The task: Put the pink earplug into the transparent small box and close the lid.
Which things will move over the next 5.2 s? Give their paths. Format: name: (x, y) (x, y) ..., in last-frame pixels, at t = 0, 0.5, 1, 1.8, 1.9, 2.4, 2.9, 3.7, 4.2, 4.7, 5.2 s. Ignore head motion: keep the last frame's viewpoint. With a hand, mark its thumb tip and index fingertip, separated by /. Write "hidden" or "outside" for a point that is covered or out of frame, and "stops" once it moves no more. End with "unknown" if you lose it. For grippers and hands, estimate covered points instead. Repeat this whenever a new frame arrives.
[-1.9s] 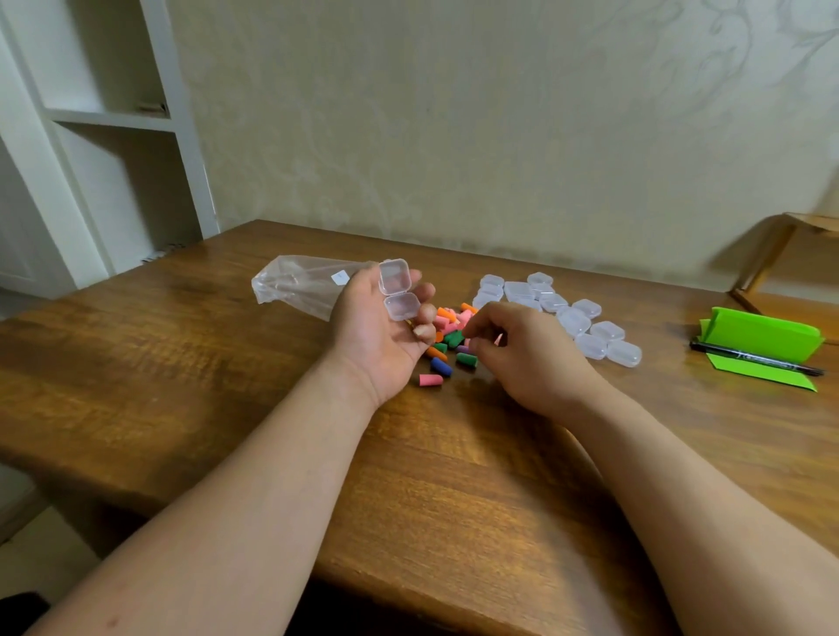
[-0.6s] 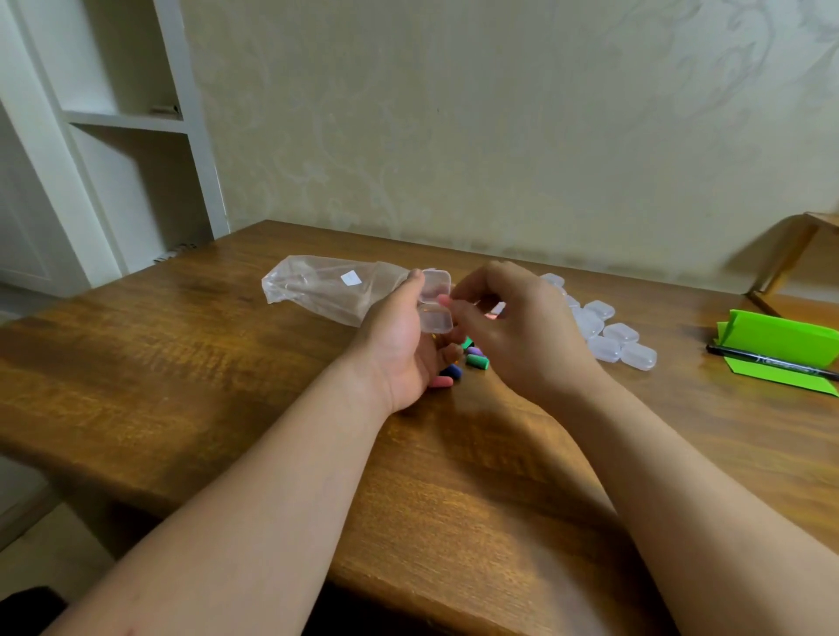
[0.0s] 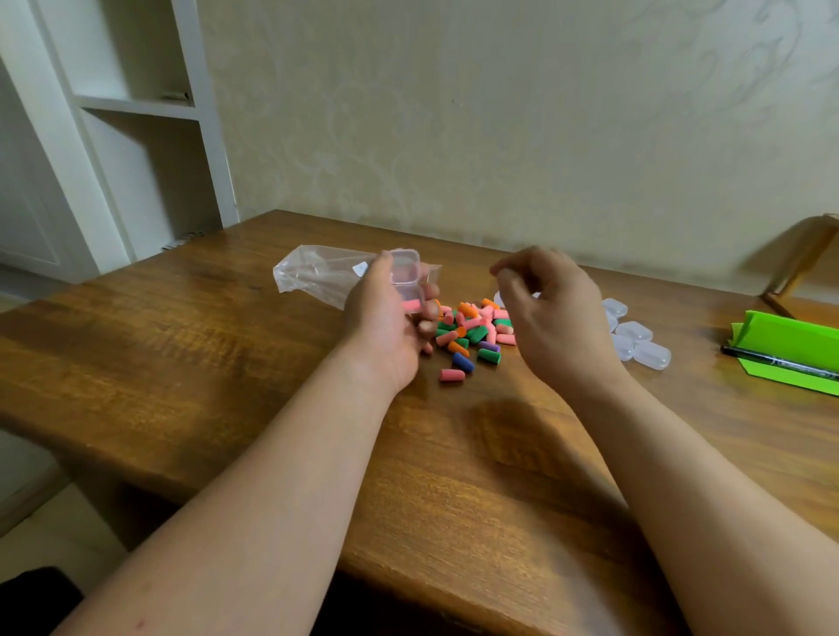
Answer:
small transparent box: (406, 279) (401, 288) (422, 292) (459, 295) (459, 296) (472, 309) (477, 310) (586, 281) (579, 327) hidden hidden
small transparent box: hidden hidden hidden hidden hidden hidden hidden (537, 336) (537, 336) (535, 331) (551, 289)
pink earplug: (410, 306) (406, 312) (424, 315) (456, 325) (457, 326) (468, 333) hidden hidden hidden hidden hidden
pink earplug: (446, 338) (443, 339) (485, 303) (458, 311) (457, 312) (474, 321) hidden hidden hidden hidden hidden
left hand: (392, 261)/(430, 275) (388, 271)/(423, 283) (411, 271)/(445, 285) (446, 268)/(479, 292) (446, 269)/(475, 288) (452, 264)/(504, 302) (483, 308)/(503, 306) (490, 235)/(495, 240) (468, 245)/(480, 250) (467, 249)/(485, 249) (506, 266)/(512, 262)
right hand: (512, 273)/(493, 273) (451, 328)/(444, 319) (502, 297)/(497, 293) (479, 308)/(467, 304) (476, 307)/(466, 306) (507, 263)/(483, 271) (472, 321)/(491, 295) (579, 280)/(587, 271) (562, 325)/(567, 318) (527, 329)/(529, 310) (548, 300)/(545, 273)

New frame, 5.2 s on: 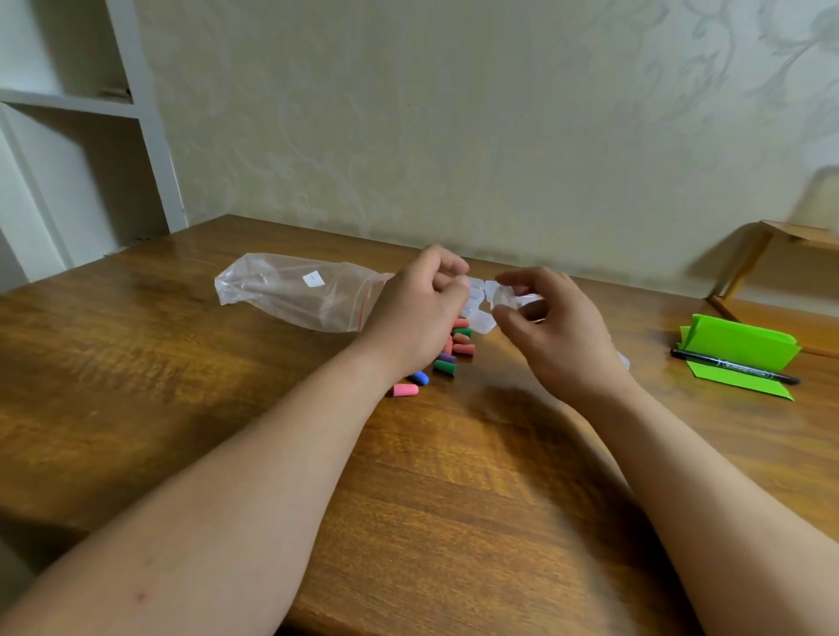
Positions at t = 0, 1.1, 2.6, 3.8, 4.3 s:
small transparent box: (505, 298) (498, 302) (486, 311) (405, 268) (419, 284)
pink earplug: (463, 349) hidden hidden (463, 349) (478, 301)
left hand: (459, 275)/(465, 270) (496, 312)/(498, 293) (479, 342)/(505, 317) (399, 248)/(435, 266) (415, 264)/(451, 286)
right hand: (502, 309)/(499, 281) (510, 295)/(508, 306) (506, 268)/(491, 284) (467, 347)/(472, 346) (480, 302)/(493, 299)

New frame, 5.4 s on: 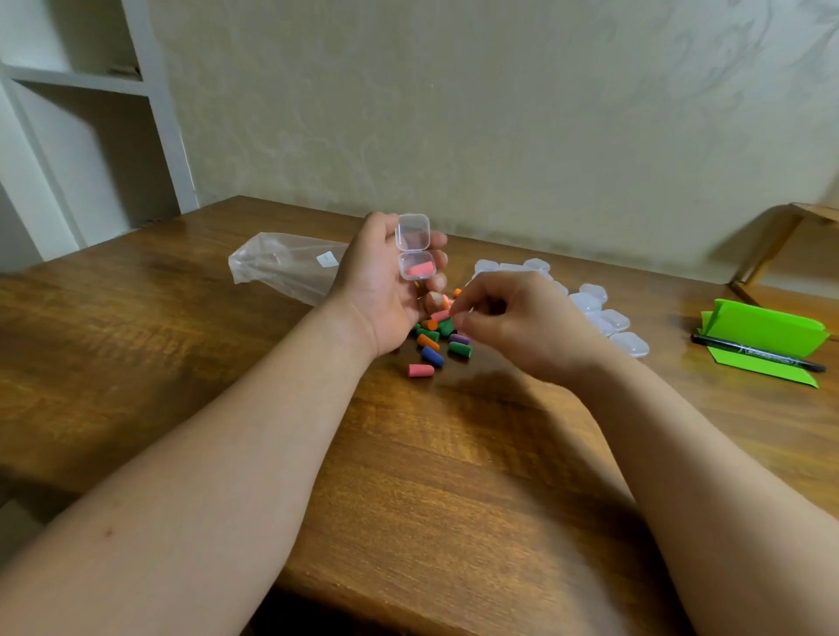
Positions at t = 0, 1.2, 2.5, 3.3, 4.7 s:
small transparent box: (416, 249) (464, 275) (463, 277) (448, 277) (598, 258)
pink earplug: (421, 269) (463, 301) (461, 304) (447, 284) (598, 260)
pink earplug: (421, 371) (464, 279) (461, 282) (447, 272) (601, 254)
left hand: (408, 228)/(446, 247) (455, 246)/(496, 274) (457, 248)/(495, 279) (435, 231)/(489, 267) (456, 247)/(465, 251)
right hand: (463, 320)/(456, 321) (480, 278)/(480, 278) (467, 279)/(476, 282) (464, 262)/(458, 266) (587, 263)/(588, 238)

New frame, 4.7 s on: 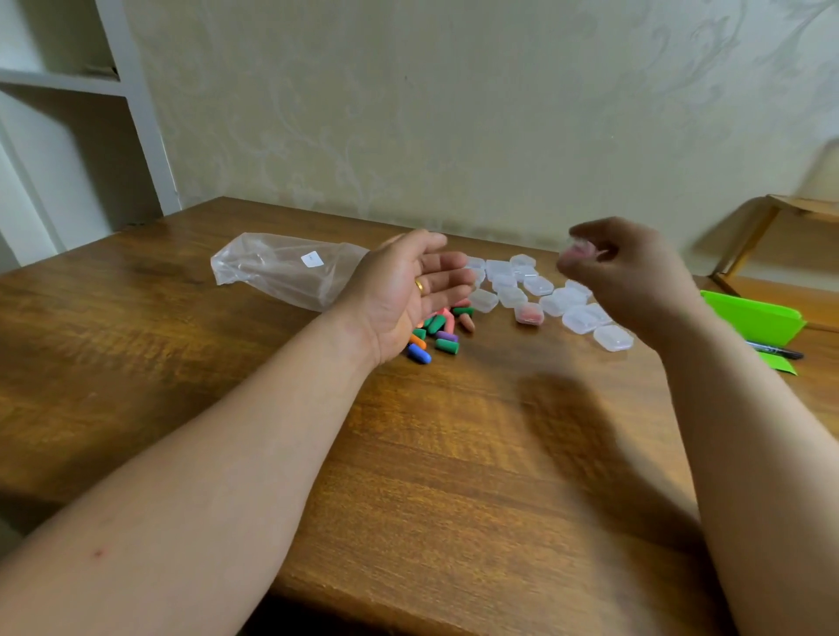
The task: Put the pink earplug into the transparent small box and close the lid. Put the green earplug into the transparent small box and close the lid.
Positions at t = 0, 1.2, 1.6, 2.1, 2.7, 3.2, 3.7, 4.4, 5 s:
small transparent box: (581, 252) (555, 320) stops
small transparent box: (612, 338) (618, 337) (612, 307) (501, 248) (493, 260) (486, 270) (487, 276) (404, 236) (414, 248)
pink earplug: (581, 254) (555, 323) stops
pink earplug: (583, 248) (554, 317) stops
left hand: (440, 243)/(449, 247) (445, 220)/(469, 235) (483, 243)/(492, 253) (461, 227)/(466, 273) (484, 280)/(480, 252) (481, 287)/(476, 266) (470, 311)/(492, 286) (385, 211)/(423, 226) (399, 223)/(437, 249)
right hand: (570, 257)/(570, 233) (595, 319)/(614, 304) (591, 303)/(600, 302) (476, 261)/(489, 233) (487, 257)/(491, 257) (486, 267)/(489, 270) (511, 247)/(496, 257) (470, 303)/(468, 303) (457, 338)/(456, 327)

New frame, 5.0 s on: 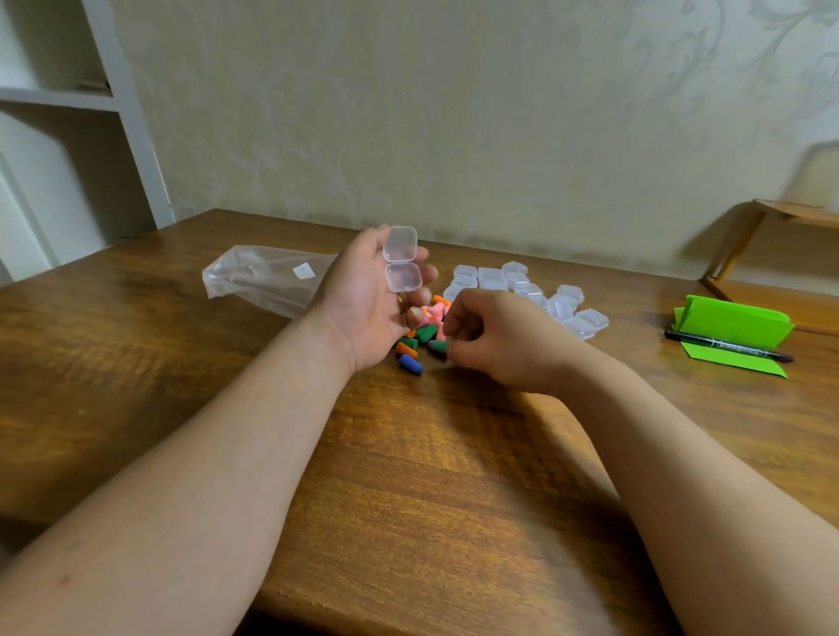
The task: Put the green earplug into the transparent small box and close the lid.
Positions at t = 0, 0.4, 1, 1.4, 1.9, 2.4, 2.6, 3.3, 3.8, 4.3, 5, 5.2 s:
small transparent box: (401, 261) (428, 274) (437, 281) (431, 279) (375, 249) (381, 251) (383, 251) (396, 261) (435, 281) (437, 284) (443, 289) (446, 293)
green earplug: (438, 348) (480, 274) (432, 306) (426, 304) (377, 271) (383, 273) (383, 273) (395, 283) (431, 303) (432, 306) (446, 296) (449, 302)
green earplug: (426, 333) (426, 333) (426, 333) (426, 333) (426, 333) (426, 335) (425, 333) (451, 285) (430, 289) (432, 296) (493, 290) (511, 289)
left hand: (389, 234)/(427, 260) (416, 247)/(452, 272) (429, 249)/(468, 273) (425, 247)/(468, 269) (360, 222)/(405, 247) (364, 226)/(407, 249) (364, 227)/(408, 251) (379, 234)/(418, 259) (426, 250)/(458, 283) (423, 250)/(462, 286) (447, 284)/(465, 283) (454, 288)/(469, 287)
right hand: (449, 348)/(447, 336) (496, 281)/(489, 273) (451, 305)/(441, 303) (443, 298)/(432, 292) (444, 311)/(435, 305) (427, 332)/(426, 318) (425, 330)/(427, 320) (466, 285)/(461, 280) (453, 285)/(443, 287) (471, 264)/(462, 253) (436, 300)/(455, 268) (437, 312)/(453, 267)

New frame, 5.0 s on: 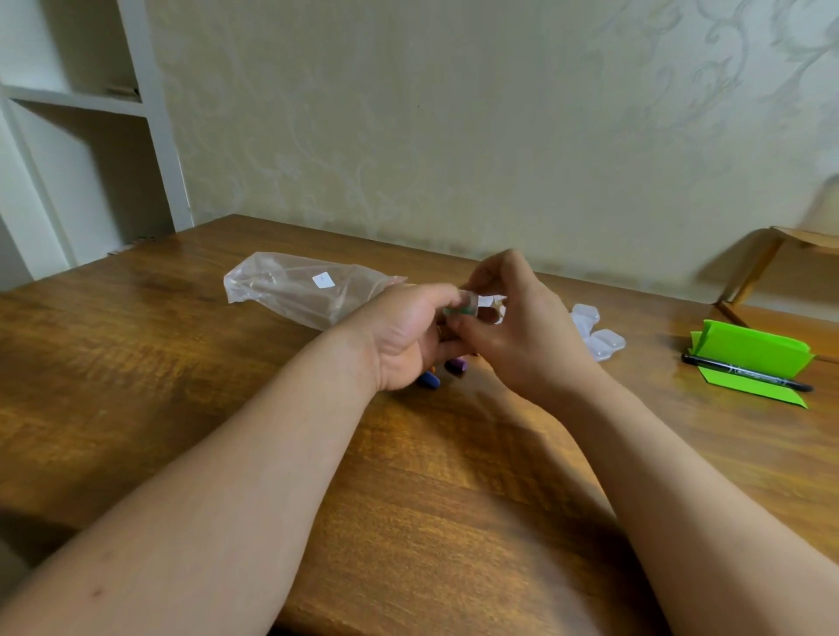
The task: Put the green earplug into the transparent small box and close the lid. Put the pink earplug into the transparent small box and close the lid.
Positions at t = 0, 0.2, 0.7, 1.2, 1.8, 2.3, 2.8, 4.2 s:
small transparent box: (463, 304) (465, 307) (577, 307) (588, 363) (589, 352) (589, 352) (589, 352) hidden
small transparent box: (598, 349) (598, 349) hidden hidden hidden (624, 357) (622, 325) (561, 322)
green earplug: (465, 311) (468, 317) (575, 309) (586, 366) (588, 355) (588, 355) (588, 355) hidden
green earplug: (513, 307) (531, 306) (578, 304) (588, 360) (590, 350) (590, 350) (590, 350) hidden
left hand: (468, 300)/(486, 299) (475, 303)/(489, 303) (537, 282)/(539, 291) (510, 264)/(516, 272) (518, 268)/(524, 275) (523, 275)/(531, 281) (533, 292)/(539, 305) (559, 332)/(565, 310)
right hand: (457, 315)/(477, 284) (457, 327)/(475, 283) (571, 317)/(576, 293) (584, 368)/(588, 348) (627, 352)/(598, 326) (624, 354)/(631, 343) (616, 294)/(605, 319) (561, 318)/(566, 321)

